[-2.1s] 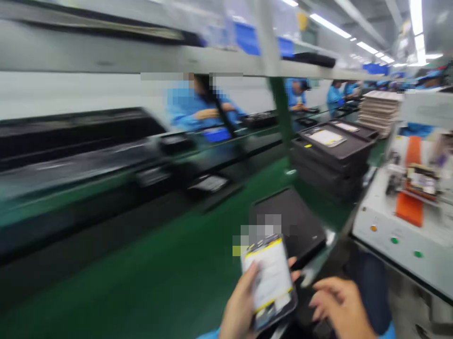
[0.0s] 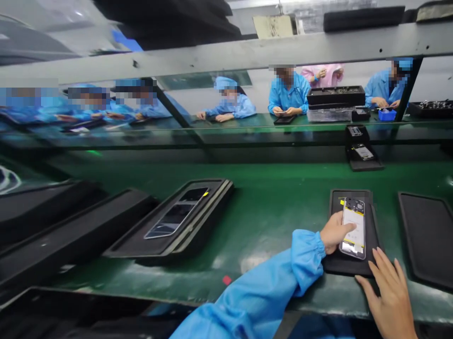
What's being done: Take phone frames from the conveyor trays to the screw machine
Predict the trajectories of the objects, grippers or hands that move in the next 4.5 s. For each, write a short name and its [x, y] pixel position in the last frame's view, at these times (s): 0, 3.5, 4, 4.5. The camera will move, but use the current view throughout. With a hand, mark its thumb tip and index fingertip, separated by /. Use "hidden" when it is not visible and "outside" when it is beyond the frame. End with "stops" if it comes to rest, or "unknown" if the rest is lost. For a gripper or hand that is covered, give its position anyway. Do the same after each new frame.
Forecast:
phone frame with yellow tab: [353, 227] [365, 202] stops
phone frame with black screen: hidden hidden outside [428, 220]

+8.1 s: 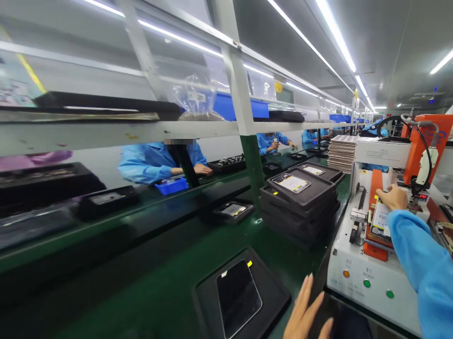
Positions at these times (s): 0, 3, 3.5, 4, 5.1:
right hand: [380, 190]/[386, 190] [375, 253]/[381, 231] [394, 290]/[398, 309] [381, 306]/[381, 311] outside

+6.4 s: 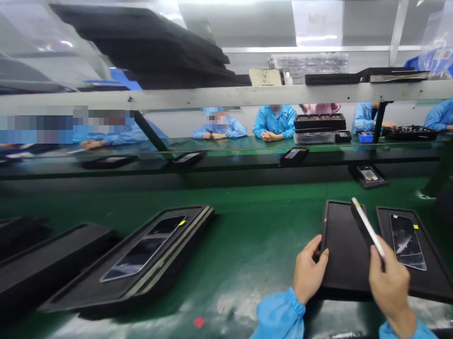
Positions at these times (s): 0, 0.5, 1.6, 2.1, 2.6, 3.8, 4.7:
phone frame with yellow tab: [368, 229] [347, 240] [342, 248] [341, 255] [347, 236] [322, 258] [322, 258]
phone frame with black screen: [407, 242] [407, 242] [407, 242] [407, 242] [407, 242] [407, 242] [435, 231]
phone frame with white battery: hidden hidden hidden hidden hidden [353, 171] [350, 206]
black foam tray: hidden hidden hidden hidden hidden [352, 175] [346, 215]
left hand: [328, 250]/[325, 236] [333, 270]/[320, 249] [301, 301]/[297, 285] [297, 298]/[294, 282] [296, 298]/[292, 281] [349, 172]/[347, 174] [338, 231]/[327, 215]
right hand: [375, 249]/[374, 235] [336, 267]/[349, 251] [356, 277]/[355, 255] unknown

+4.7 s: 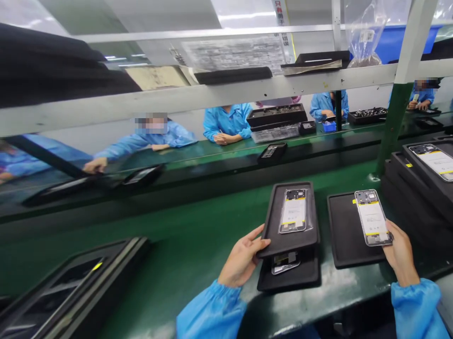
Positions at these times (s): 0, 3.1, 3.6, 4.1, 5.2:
phone frame with white battery: [293, 210] [287, 231] [324, 245] [395, 272] outside
black foam tray: [290, 219] [302, 211] [302, 211] [302, 211] hidden
left hand: [273, 242]/[268, 224] [166, 248]/[167, 242] unknown
right hand: [384, 222]/[381, 218] [270, 261]/[291, 236] unknown

